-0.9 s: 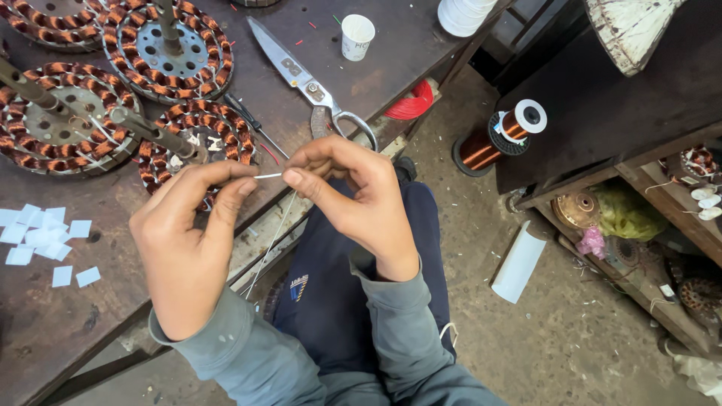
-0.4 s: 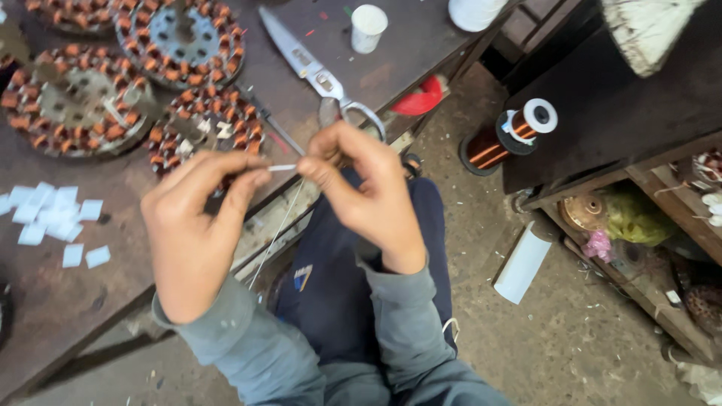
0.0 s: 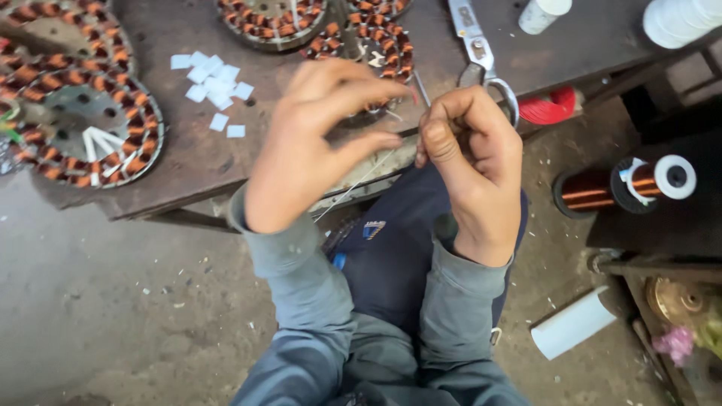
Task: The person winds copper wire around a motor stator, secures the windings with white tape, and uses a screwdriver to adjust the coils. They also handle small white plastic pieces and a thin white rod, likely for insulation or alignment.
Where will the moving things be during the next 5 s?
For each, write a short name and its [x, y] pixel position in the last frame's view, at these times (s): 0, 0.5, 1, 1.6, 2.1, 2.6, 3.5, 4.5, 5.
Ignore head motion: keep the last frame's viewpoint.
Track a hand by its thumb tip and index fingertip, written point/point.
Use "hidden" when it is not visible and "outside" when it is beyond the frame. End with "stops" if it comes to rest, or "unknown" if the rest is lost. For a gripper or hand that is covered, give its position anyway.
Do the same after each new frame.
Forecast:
short white insulating sleeve: hidden hidden hidden hidden hidden hidden [541, 111] [458, 120] [397, 122]
left hand: [387, 140]/[384, 95] [211, 97]/[196, 79] [204, 156]/[191, 131] outside outside outside [332, 138]/[310, 123] [362, 148]/[362, 129] [376, 148]/[344, 123]
right hand: [431, 123]/[435, 131] [496, 107]/[490, 129] [492, 95]/[488, 112] [561, 96]/[561, 100] [555, 95]/[553, 100] [553, 88]/[586, 68] [519, 115]/[533, 114] [464, 124]/[475, 110] [402, 126]/[417, 111]

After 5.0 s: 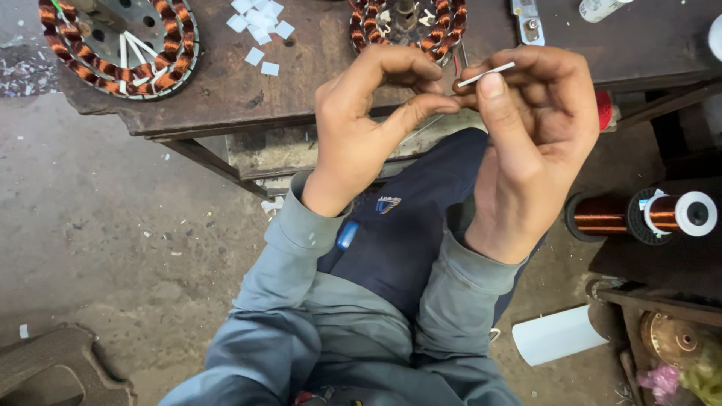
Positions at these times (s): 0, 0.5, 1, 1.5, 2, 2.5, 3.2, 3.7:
short white insulating sleeve: [486, 74] [476, 81] [470, 86] [471, 80] [466, 78] [472, 79] [569, 63] [589, 66]
left hand: [450, 103]/[426, 67] [442, 101]/[407, 105] [445, 101]/[407, 109] [442, 100]/[423, 62] [434, 91]/[435, 32] [442, 102]/[443, 44] [316, 12]/[327, 9] [396, 77]/[401, 65]
right hand: [491, 79]/[511, 66] [487, 82]/[503, 69] [479, 89]/[499, 77] [481, 84]/[499, 78] [476, 81]/[493, 85] [468, 81]/[518, 59] [561, 67]/[625, 41] [572, 87]/[614, 53]

